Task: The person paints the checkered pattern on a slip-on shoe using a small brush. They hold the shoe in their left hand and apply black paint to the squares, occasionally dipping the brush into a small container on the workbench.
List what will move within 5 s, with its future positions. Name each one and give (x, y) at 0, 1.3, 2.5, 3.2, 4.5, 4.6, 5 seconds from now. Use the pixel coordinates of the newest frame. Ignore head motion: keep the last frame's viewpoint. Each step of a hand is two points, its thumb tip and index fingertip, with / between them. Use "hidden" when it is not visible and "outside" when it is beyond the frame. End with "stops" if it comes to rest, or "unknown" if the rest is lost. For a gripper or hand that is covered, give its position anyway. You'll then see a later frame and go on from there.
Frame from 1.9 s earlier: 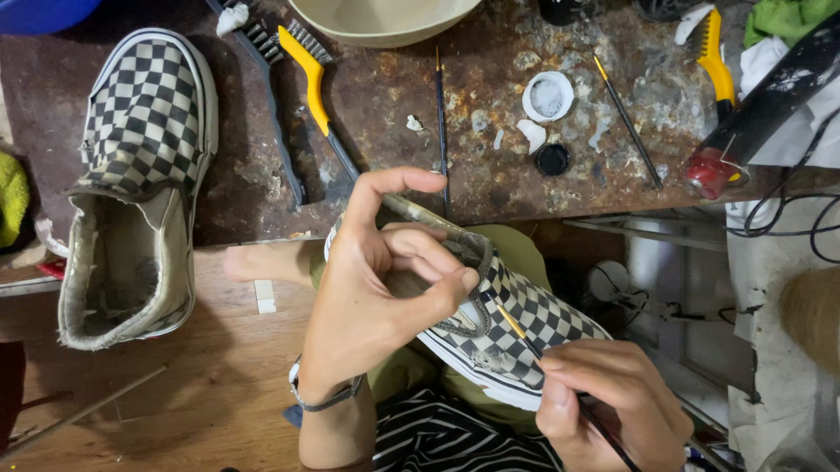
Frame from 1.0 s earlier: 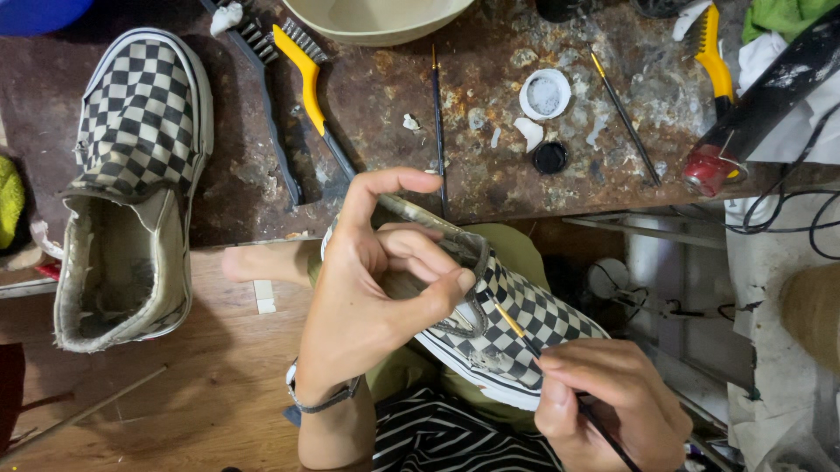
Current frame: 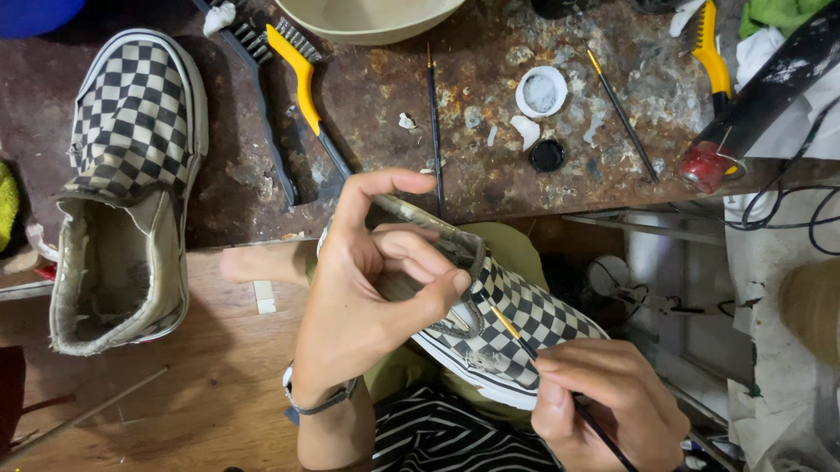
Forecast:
thin black paintbrush with gold ferrule: (581, 412) (583, 413) (582, 415) (679, 371) (639, 366) stops
right hand: (552, 370)/(546, 359) (553, 366)/(547, 356) (552, 372)/(544, 364) (621, 357)/(610, 342) (566, 325)/(539, 324) stops

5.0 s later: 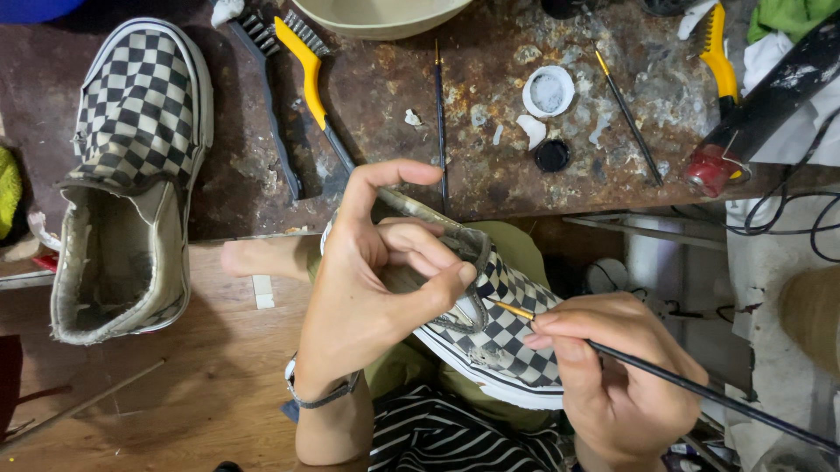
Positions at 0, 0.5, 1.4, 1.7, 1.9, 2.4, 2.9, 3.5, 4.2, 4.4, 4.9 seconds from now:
black-and-white checkered slip-on shoe: (486, 312) (486, 312) (486, 313) (486, 313) (485, 313) (485, 313) (493, 315) (508, 321) (506, 354) (509, 350) (498, 351)
thin black paintbrush with gold ferrule: (643, 364) (645, 365) (641, 367) (644, 364) (645, 365) (640, 372) (692, 374) (715, 379) (647, 188) (624, 156) (497, 122)
left hand: (473, 270)/(434, 181) (476, 271)/(437, 181) (475, 271)/(437, 181) (473, 270)/(435, 180) (473, 271)/(435, 182) (473, 271)/(435, 182) (473, 274)/(440, 186) (478, 276)/(449, 174) (476, 295)/(456, 188) (484, 294)/(462, 189) (477, 305)/(463, 210)
right hand: (572, 325)/(546, 324) (571, 325)/(548, 323) (566, 319)/(539, 323) (571, 317)/(548, 322) (572, 316)/(548, 320) (572, 324)/(543, 324) (652, 346)/(626, 331) (670, 360)/(634, 329) (655, 172)/(643, 128) (635, 143)/(611, 106) (510, 112)/(477, 86)

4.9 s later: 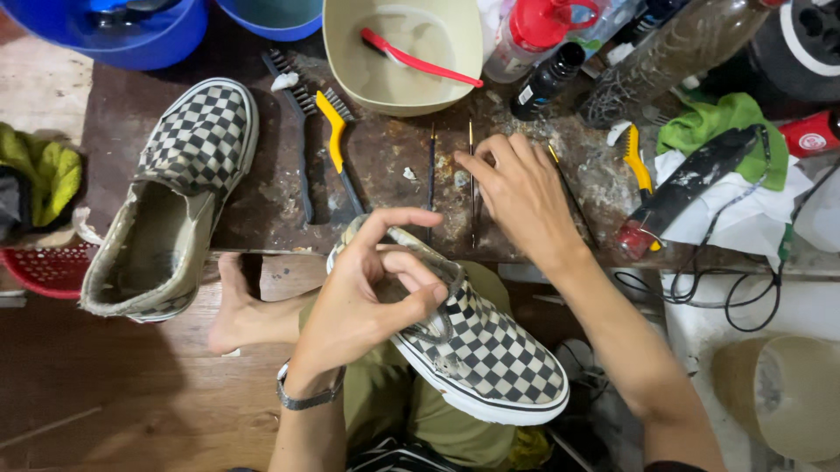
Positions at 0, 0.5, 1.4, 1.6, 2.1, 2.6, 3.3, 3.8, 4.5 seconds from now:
black-and-white checkered slip-on shoe: (459, 328) (447, 325) (459, 308) (463, 302) (462, 301) (463, 298) (446, 319) (431, 343) outside
thin dark blue paintbrush with gold ferrule: (432, 177) (437, 192) (611, 217) (619, 216) (608, 209) (605, 210) (621, 219) (611, 287) (454, 392)
left hand: (446, 292)/(442, 222) (441, 287)/(435, 220) (446, 277)/(444, 225) (451, 272)/(447, 224) (452, 269)/(447, 221) (454, 269)/(449, 221) (447, 277)/(446, 220) (423, 303)/(424, 241) (384, 432)/(382, 391)
right hand: (482, 175)/(459, 154) (452, 188)/(446, 197) (563, 211)/(569, 207) (567, 209)/(550, 213) (549, 208)/(534, 215) (548, 208)/(534, 215) (595, 216)/(575, 216) (607, 295)/(585, 290) (453, 432)/(448, 376)

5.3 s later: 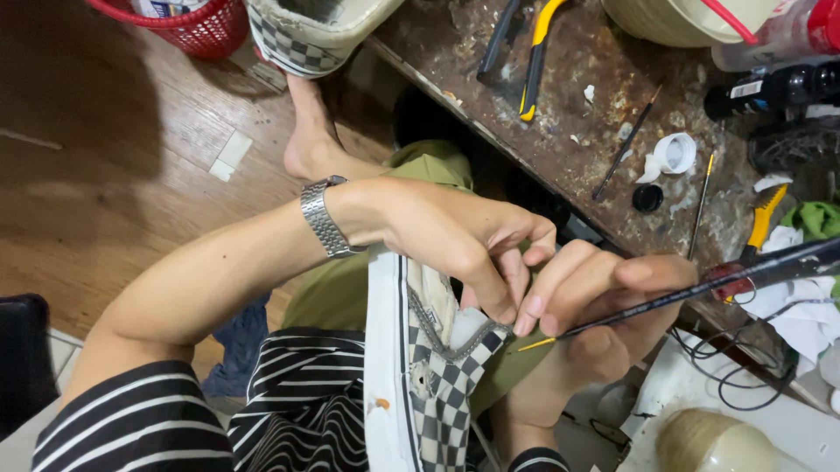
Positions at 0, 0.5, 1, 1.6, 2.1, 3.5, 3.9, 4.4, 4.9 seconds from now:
thin dark blue paintbrush with gold ferrule: (663, 302) (655, 303) (629, 283) (620, 299) (623, 304) (622, 309) stops
left hand: (506, 322)/(523, 267) (505, 335)/(531, 322) (506, 335)/(524, 329) (499, 333)/(546, 318) (498, 333)/(542, 322) (499, 333)/(558, 320) (500, 336)/(558, 321) (500, 329)/(562, 314) (503, 335)/(535, 325)
right hand: (597, 338)/(629, 280) (551, 360)/(602, 286) (521, 359)/(559, 281) (514, 357)/(534, 305) (511, 358)/(540, 311) (510, 359)/(540, 319) (505, 360)/(545, 304) (510, 360)/(542, 310) (510, 362)/(539, 312)

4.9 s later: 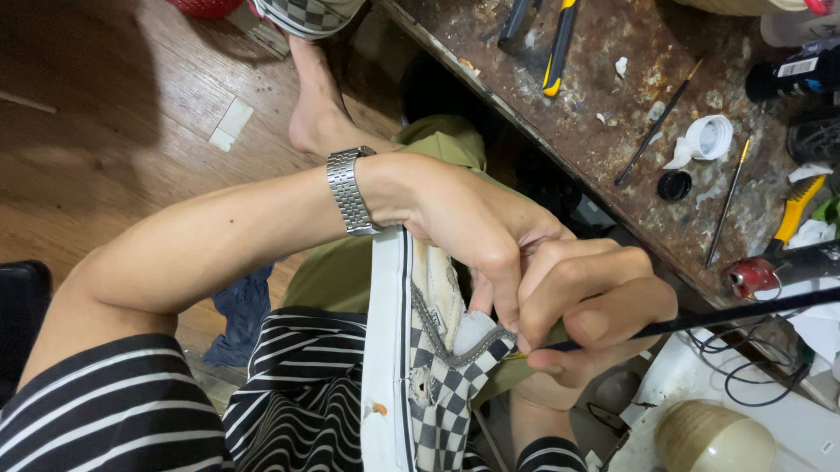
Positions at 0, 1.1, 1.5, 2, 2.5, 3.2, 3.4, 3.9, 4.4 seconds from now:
black-and-white checkered slip-on shoe: (423, 358) (425, 358) (424, 358) (424, 359) (425, 359) (425, 359) (425, 359) (426, 359) (438, 382)
thin dark blue paintbrush with gold ferrule: (669, 326) (669, 324) (668, 323) (668, 328) (668, 324) (669, 325) (670, 327) (670, 325) (785, 280)
left hand: (517, 333)/(552, 323) (515, 329)/(547, 315) (513, 329)/(557, 317) (514, 332)/(572, 316) (514, 330)/(562, 311) (512, 326)/(568, 312) (515, 329)/(575, 317) (516, 328)/(563, 314) (522, 331)/(536, 256)
right hand: (529, 369)/(571, 324) (528, 373)/(592, 323) (529, 349)/(593, 298) (521, 367)/(585, 326) (538, 351)/(605, 296) (528, 361)/(591, 317) (525, 365)/(581, 323) (539, 365)/(614, 299) (708, 305)/outside

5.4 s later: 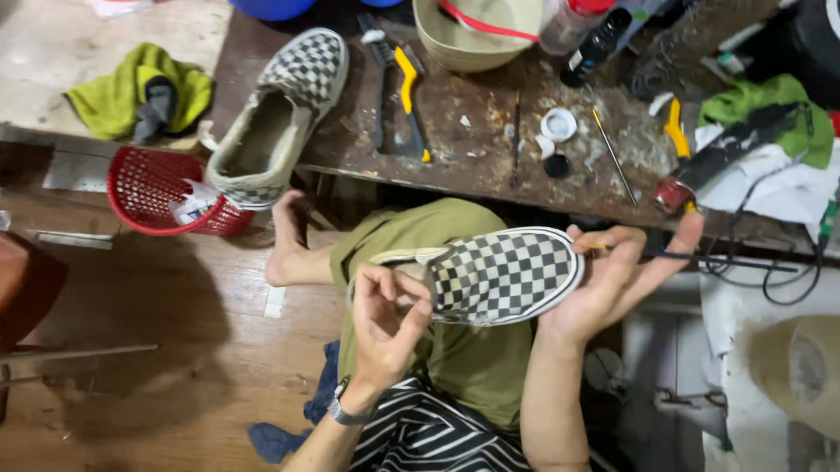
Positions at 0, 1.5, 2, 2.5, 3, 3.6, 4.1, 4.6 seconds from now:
black-and-white checkered slip-on shoe: (475, 277) (460, 274) (458, 278) (455, 261) (452, 267) (422, 275) (425, 274) (430, 273)
thin dark blue paintbrush with gold ferrule: (689, 258) (644, 260) (651, 292) (656, 220) (528, 172) (576, 167) (585, 179) (584, 171)
left hand: (423, 299)/(393, 298) (385, 289)/(408, 275) (420, 282)/(421, 284) (417, 281)/(417, 293) (418, 278)/(420, 289) (383, 286)/(387, 294) stops
right hand: (631, 240)/(693, 222) (613, 243)/(678, 238) (616, 274)/(676, 267) (606, 212)/(661, 193) (520, 180)/(530, 156) (594, 144)/(587, 140) (626, 146)/(585, 141) (611, 137)/(615, 126)

